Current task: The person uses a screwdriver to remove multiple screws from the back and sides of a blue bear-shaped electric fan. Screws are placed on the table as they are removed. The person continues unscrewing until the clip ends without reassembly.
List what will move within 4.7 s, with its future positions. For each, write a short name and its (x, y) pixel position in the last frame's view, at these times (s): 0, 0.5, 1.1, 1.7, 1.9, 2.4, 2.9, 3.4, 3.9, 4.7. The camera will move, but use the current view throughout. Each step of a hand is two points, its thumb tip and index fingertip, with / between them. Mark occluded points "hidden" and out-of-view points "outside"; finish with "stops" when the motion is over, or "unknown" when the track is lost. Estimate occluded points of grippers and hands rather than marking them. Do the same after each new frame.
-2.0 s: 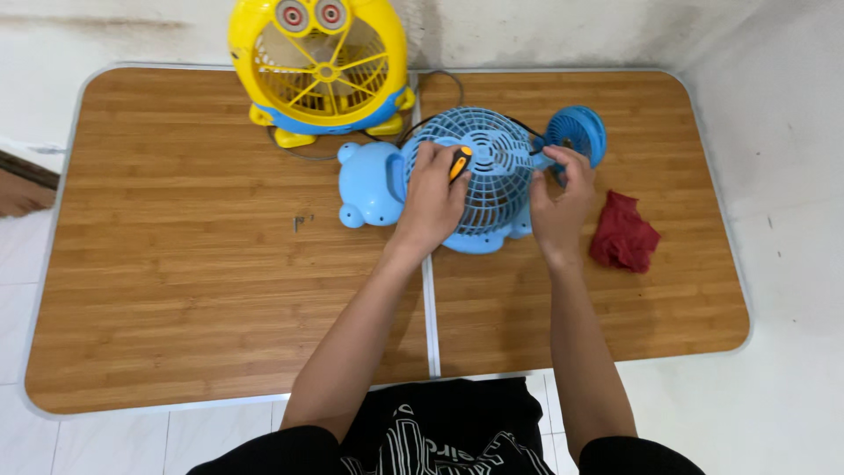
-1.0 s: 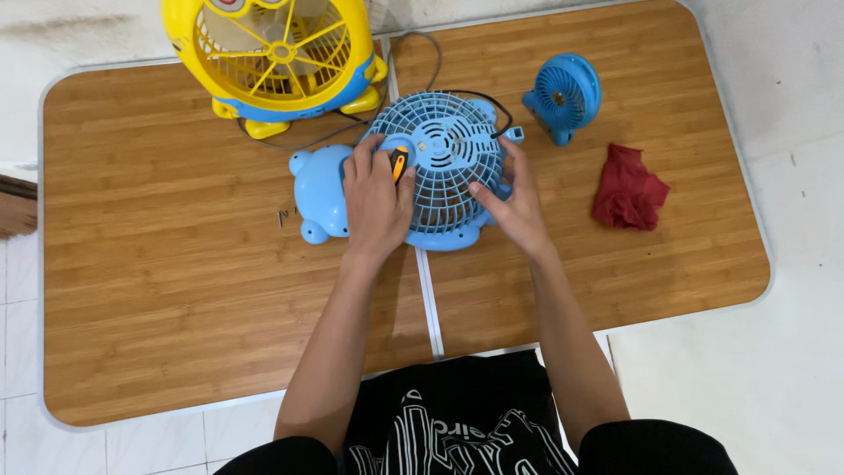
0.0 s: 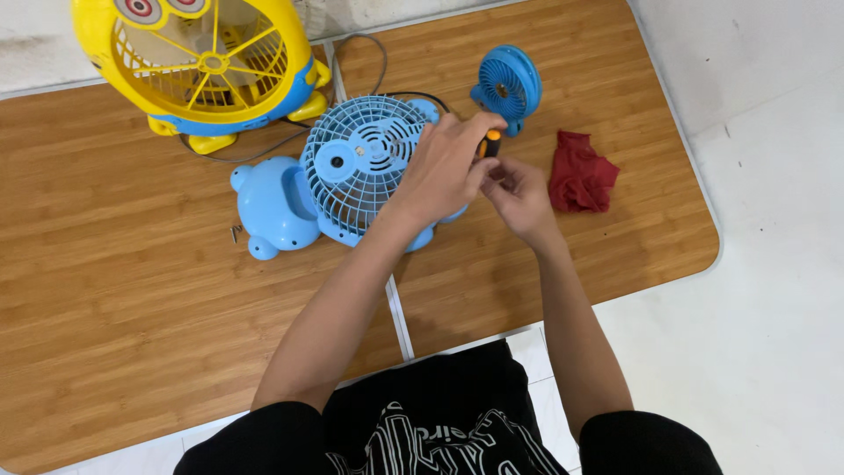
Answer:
orange and black screwdriver: (491, 145) (490, 157) (489, 160) (490, 164) (486, 162) (485, 165) (485, 167) (483, 158) (491, 161) (493, 160)
left hand: (490, 166)/(500, 130) (489, 166)/(503, 139) (486, 162)/(502, 145) (487, 163)/(500, 148) (495, 167)/(482, 153) (493, 156)/(505, 141) (489, 158)/(504, 147) (503, 166)/(479, 152) (487, 155)/(508, 138) (490, 160)/(510, 140)

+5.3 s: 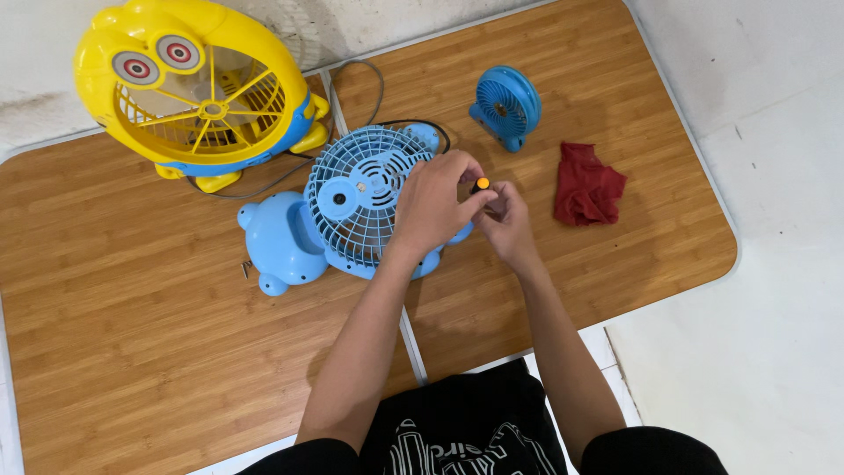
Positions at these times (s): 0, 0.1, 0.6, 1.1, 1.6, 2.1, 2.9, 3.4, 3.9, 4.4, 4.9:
orange and black screwdriver: (481, 186) (481, 189) (485, 187) (481, 188) (476, 184) (474, 183) (424, 164) (304, 244) (210, 283) (218, 286) (219, 287)
left hand: (492, 195)/(476, 180) (491, 200)/(474, 181) (478, 195)/(497, 172) (490, 202)/(472, 181) (479, 196)/(485, 172) (479, 195)/(483, 171) (428, 169)/(432, 143) (323, 242)/(317, 223) (221, 277)/(210, 269) (223, 280)/(219, 276) (227, 279)/(220, 272)
right hand: (472, 210)/(479, 193) (471, 211)/(478, 195) (479, 203)/(468, 189) (471, 209)/(476, 190) (475, 214)/(472, 192) (468, 211)/(471, 200) (472, 197)/(479, 184) (332, 221)/(331, 209) (236, 267)/(221, 250) (237, 269)/(233, 261) (245, 271)/(237, 260)

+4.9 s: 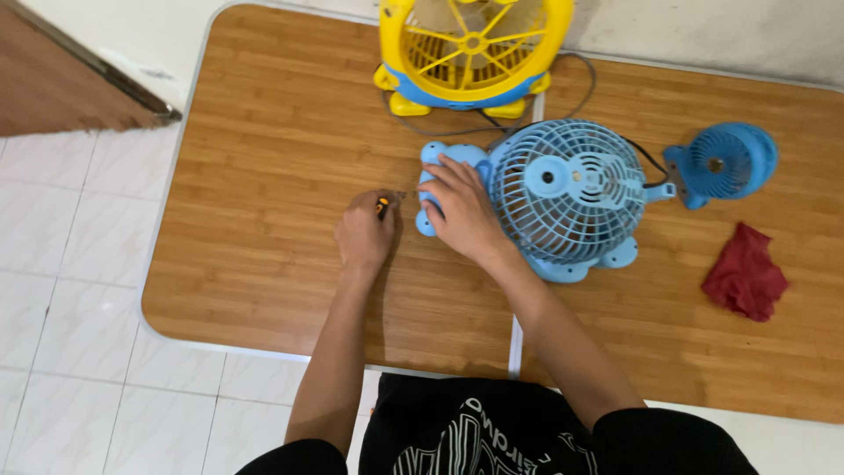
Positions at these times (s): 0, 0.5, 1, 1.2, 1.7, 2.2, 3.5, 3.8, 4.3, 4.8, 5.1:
light blue bear-shaped fan: (547, 197) (547, 199) (545, 199) (553, 206) (580, 217) (607, 221) (623, 211) (621, 197) (596, 183) (608, 177) (608, 177)
orange and black screwdriver: (382, 207) (483, 202) (502, 207) (508, 209) (516, 214) (546, 206) (556, 219) (544, 199) (504, 171) (644, 196) (668, 227)
left hand: (393, 203)/(388, 194) (504, 204)/(493, 181) (536, 236)/(506, 183) (542, 244)/(517, 185) (551, 233)/(528, 210) (577, 217)/(562, 198) (583, 256)/(572, 190) (572, 228)/(568, 170) (533, 180)/(524, 155) (649, 211)/(672, 185) (677, 248)/(708, 219)
right hand: (424, 204)/(423, 191) (560, 171)/(565, 148) (592, 172)/(602, 145) (604, 182)/(618, 153) (644, 197)/(654, 179) (680, 214)/(693, 206) (680, 234)/(702, 198) (652, 263)/(687, 197) (596, 248)/(651, 196) (645, 256)/(639, 241) (645, 256)/(651, 233)

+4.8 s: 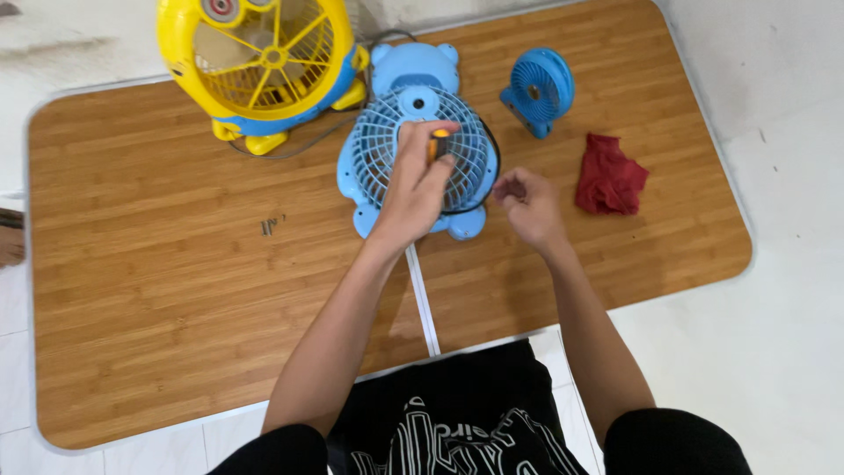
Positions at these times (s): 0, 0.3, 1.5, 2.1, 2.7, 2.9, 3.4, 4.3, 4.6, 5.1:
orange and black screwdriver: (438, 145) (491, 164) (494, 181) (487, 181) (492, 186) (492, 174) (497, 172) (497, 174) (494, 176) (493, 179)
left hand: (449, 157)/(455, 127) (494, 181)/(505, 146) (496, 181)/(510, 165) (512, 195)/(477, 180) (494, 182)/(508, 168) (500, 178)/(491, 164) (496, 178)/(510, 149) (495, 184)/(510, 157) (497, 186)/(498, 169) (494, 187)/(508, 160)
right hand: (504, 195)/(494, 184) (493, 197)/(491, 174) (487, 197)/(488, 179) (483, 201)/(488, 183) (492, 196)/(481, 182) (490, 201)/(489, 180) (488, 192)/(485, 180) stops

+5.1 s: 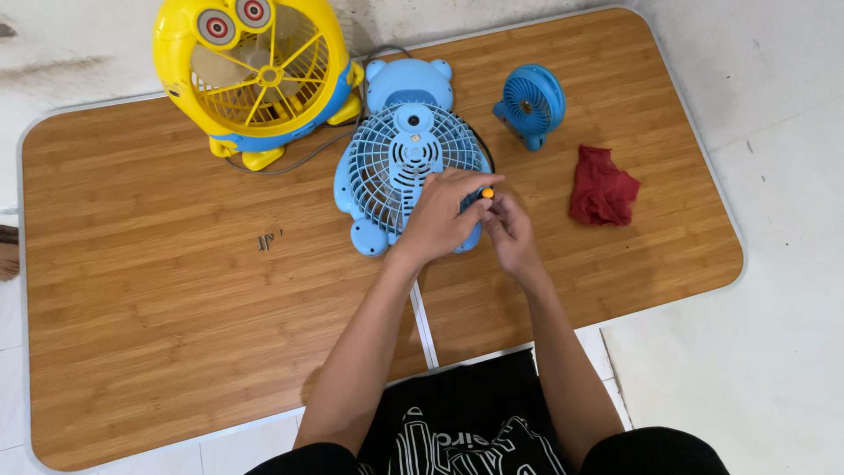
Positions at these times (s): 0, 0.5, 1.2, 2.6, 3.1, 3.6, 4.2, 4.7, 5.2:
orange and black screwdriver: (487, 197) (485, 199) (478, 199) (239, 254) (240, 256) (242, 237) (466, 195) (481, 216) (485, 219)
small metal screw: hidden hidden hidden (269, 268) (272, 269) (272, 260) (273, 249) stops
left hand: (488, 205)/(500, 179) (489, 206)/(487, 191) (485, 198)/(480, 180) (240, 250)/(238, 245) (241, 254)/(235, 243) (246, 236)/(225, 221) (466, 214)/(462, 186) (477, 226)/(486, 206) (478, 231)/(495, 211)
right hand: (483, 211)/(480, 205) (492, 220)/(492, 206) (477, 225)/(479, 222) (277, 256)/(264, 251) (274, 255)/(272, 248) (276, 250)/(268, 234) (468, 223)/(466, 211) (477, 238)/(473, 225) (471, 238)/(470, 216)

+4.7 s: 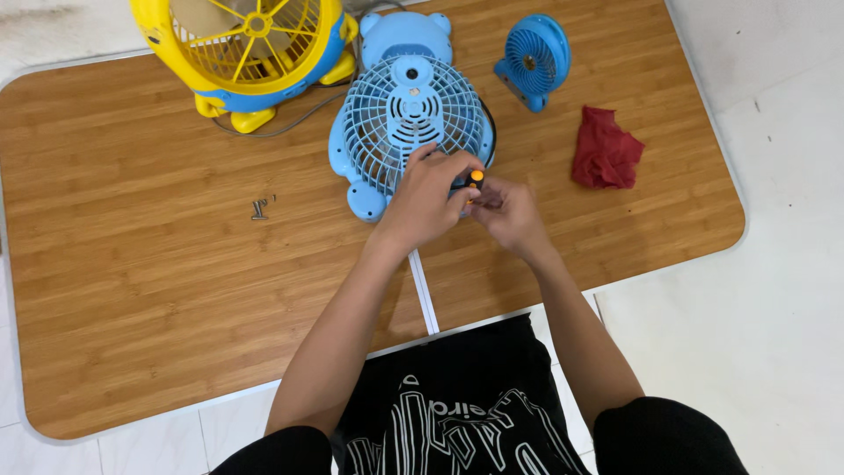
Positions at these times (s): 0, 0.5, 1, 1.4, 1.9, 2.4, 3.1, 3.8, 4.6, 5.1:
left hand: (469, 194)/(478, 172) (470, 199)/(488, 178) (476, 193)/(483, 182) (488, 192)/(459, 179) (473, 186)/(484, 176) (491, 190)/(463, 178) (480, 196)/(474, 179) (474, 190)/(472, 176) (470, 185)/(478, 168) (476, 196)/(477, 160)

